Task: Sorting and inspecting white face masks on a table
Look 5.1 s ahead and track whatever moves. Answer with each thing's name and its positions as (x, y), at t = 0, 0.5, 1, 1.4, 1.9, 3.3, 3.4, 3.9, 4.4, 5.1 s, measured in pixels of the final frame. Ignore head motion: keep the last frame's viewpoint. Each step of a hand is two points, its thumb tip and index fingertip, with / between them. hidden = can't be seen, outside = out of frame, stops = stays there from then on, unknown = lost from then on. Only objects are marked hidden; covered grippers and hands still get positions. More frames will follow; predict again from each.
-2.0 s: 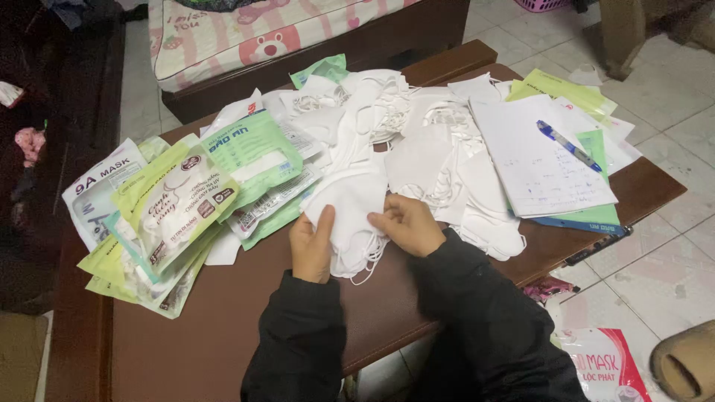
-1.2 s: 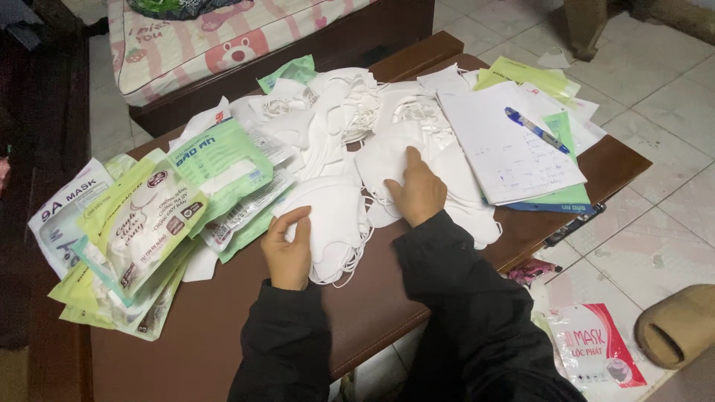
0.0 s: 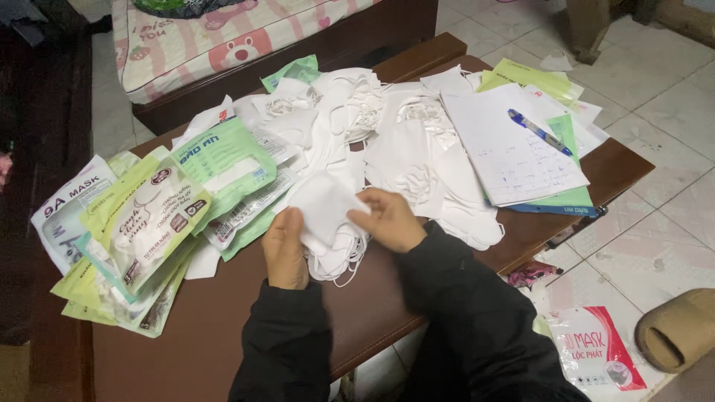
stack of white face masks: (333, 240) (291, 217) (300, 215) (311, 221) (292, 221) (294, 221) (276, 224) (288, 222) (314, 230) (273, 226)
white face mask: hidden (347, 194) (359, 186) (397, 164) (405, 158) (405, 158) (405, 158) (405, 158) hidden hidden
white face mask: hidden hidden hidden hidden hidden hidden hidden (347, 190) (367, 192) (405, 166)
left hand: (301, 210)/(305, 201) (264, 216)/(229, 198) (277, 215)/(274, 203) (286, 216)/(284, 203) (268, 216)/(263, 204) (265, 207)/(266, 204) (245, 210)/(244, 206) (258, 208)/(256, 208) (276, 200)/(291, 204) (245, 211)/(240, 203)
right hand: (349, 214)/(350, 200) (338, 219)/(367, 174) (373, 182)/(387, 155) (426, 149)/(431, 148) (357, 205)/(363, 187) (354, 197)/(358, 185) (345, 208)/(352, 189) (349, 211)/(346, 191) (379, 193)/(383, 171) (330, 224)/(333, 197)

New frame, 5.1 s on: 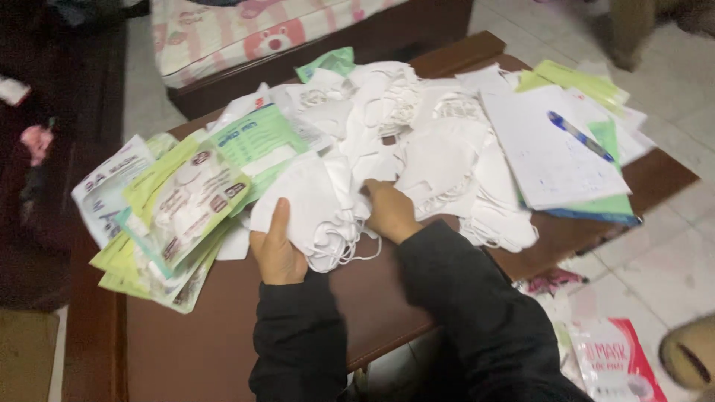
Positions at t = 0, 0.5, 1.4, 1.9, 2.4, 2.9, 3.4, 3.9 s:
stack of white face masks: (309, 212) (343, 212) (375, 210) (364, 207) (374, 224) (380, 223) (363, 204) (363, 202)
white face mask: (371, 179) (419, 173) (444, 155) (436, 162) (377, 198) (384, 193) hidden hidden
left hand: (285, 195)/(279, 188) (323, 196)/(308, 192) (359, 194)/(362, 188) (335, 195)/(309, 176) (351, 195)/(315, 170) (374, 200)/(369, 187) (352, 198)/(350, 187) (353, 197)/(353, 187)
right hand: (359, 215)/(363, 189) (436, 164)/(447, 152) (457, 162)/(480, 139) (468, 152)/(471, 149) (412, 174)/(413, 171) (404, 177)/(414, 168) (456, 155)/(466, 142) (463, 154)/(486, 129)

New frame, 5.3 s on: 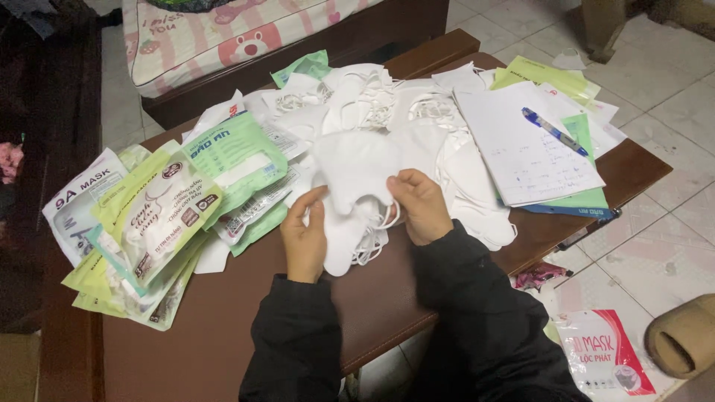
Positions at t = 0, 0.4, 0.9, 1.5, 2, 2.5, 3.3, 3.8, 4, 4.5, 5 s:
stack of white face masks: (344, 229) (339, 219) (285, 212) (313, 213) (331, 219) (335, 222) (333, 220) (334, 233) (346, 232) (294, 210) (310, 214)
white face mask: (360, 173) (339, 208) hidden hidden hidden hidden hidden hidden hidden hidden hidden
white face mask: hidden hidden (350, 216) (412, 157) (410, 156) (409, 158) (411, 144) (368, 202) (350, 221) hidden hidden
left hand: (318, 203)/(324, 188) (314, 196)/(309, 186) (263, 198)/(258, 185) (283, 203)/(243, 179) (307, 207)/(305, 190) (311, 208)/(309, 192) (310, 208)/(312, 195) (307, 196)/(321, 194) (337, 205)/(335, 202) (264, 198)/(270, 191) (281, 195)/(282, 192)
right hand: (390, 180)/(393, 184) (370, 193)/(371, 195) (341, 228)/(365, 180) (419, 163)/(433, 135) (427, 166)/(441, 139) (436, 157)/(434, 153) (442, 141)/(452, 139) (387, 182)/(400, 169) (363, 200)/(369, 191) (374, 193)/(380, 179) (368, 221)/(364, 209)

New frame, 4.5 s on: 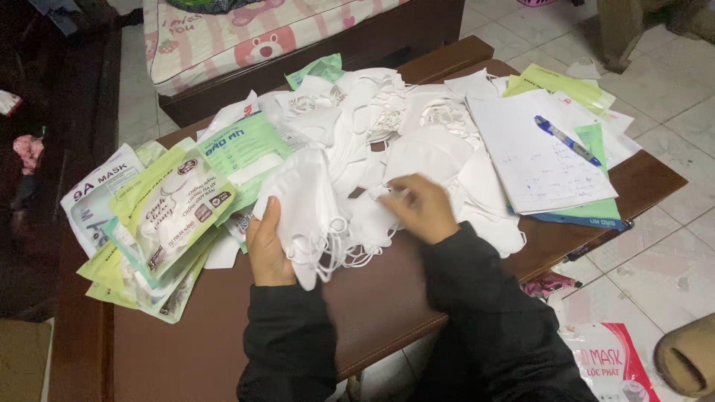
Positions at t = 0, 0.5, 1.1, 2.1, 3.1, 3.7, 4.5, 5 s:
stack of white face masks: (304, 210) (320, 215) (331, 220) (305, 213) (351, 221) (351, 219) (355, 227) (344, 224)
white face mask: (371, 218) (372, 210) (412, 169) (425, 168) hidden hidden hidden hidden
white face mask: hidden hidden hidden hidden (421, 166) (425, 158) (367, 202) (386, 191)
left hand: (275, 198)/(281, 191) (292, 195)/(293, 192) (309, 198)/(308, 195) (266, 193)/(269, 192) (333, 200)/(332, 200) (323, 202)/(323, 195) (323, 194)/(338, 187) (311, 195)/(328, 188)
right hand: (383, 197)/(390, 183) (375, 224)/(372, 212) (407, 174)/(410, 167) (352, 242)/(355, 228) (438, 170)/(460, 142) (457, 149)/(464, 148) (398, 177)/(398, 173) (422, 164)/(422, 164)

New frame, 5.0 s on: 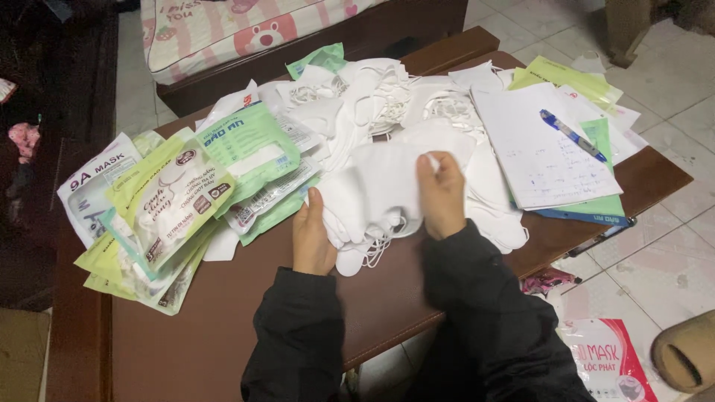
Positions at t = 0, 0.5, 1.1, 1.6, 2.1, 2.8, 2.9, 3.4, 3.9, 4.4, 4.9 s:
stack of white face masks: (346, 218) (361, 217) (362, 212) (354, 221) (353, 210) (351, 212) (350, 211) (312, 201) (318, 202) (339, 208) (350, 214)
white face mask: (389, 184) (364, 200) hidden hidden hidden hidden hidden hidden hidden hidden hidden
white face mask: hidden (428, 150) (423, 169) (389, 180) hidden hidden hidden hidden hidden hidden hidden
white face mask: hidden hidden hidden hidden (428, 165) (423, 159) (410, 168) (316, 196) hidden hidden hidden
white face mask: hidden hidden hidden hidden hidden hidden hidden (363, 227) (365, 237) (419, 162) (418, 158)
left hand: (313, 188)/(331, 181) (355, 199)/(320, 173) (348, 206)/(350, 192) (323, 191)/(341, 189) (341, 202)/(299, 167) (332, 193)/(334, 187) (320, 189)/(333, 185) (296, 193)/(289, 180) (302, 198)/(299, 190) (321, 201)/(320, 187) (335, 203)/(334, 191)
right hand: (426, 158)/(426, 157) (394, 175)/(402, 167) (437, 176)/(451, 157) (421, 159)/(421, 156) (444, 156)/(458, 138) (466, 142)/(471, 137) (448, 147)/(455, 146) (367, 198)/(387, 171) (364, 223)/(365, 175) (436, 178)/(457, 149) (439, 171)/(442, 170)

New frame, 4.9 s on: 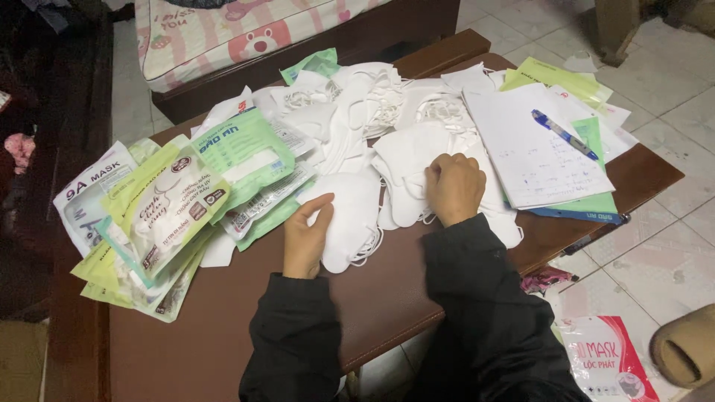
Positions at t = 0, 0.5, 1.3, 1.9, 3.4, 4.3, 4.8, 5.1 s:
white face mask: (411, 160) (408, 154) (356, 202) hidden hidden hidden hidden hidden
white face mask: hidden hidden (414, 160) (411, 172) (410, 163) (366, 188) (359, 192) (363, 172)
left hand: (329, 206)/(328, 194) (325, 203)/(325, 196) (324, 191)/(332, 192) (335, 212)/(334, 195) (326, 198)/(326, 200) (320, 192)/(329, 189) stops
right hand: (432, 172)/(435, 171) (432, 162)/(437, 143) (377, 212)/(372, 202) (425, 184)/(440, 158) (434, 173)/(447, 144) (395, 175)/(398, 170) (384, 177)/(395, 162) (386, 146)/(391, 139)

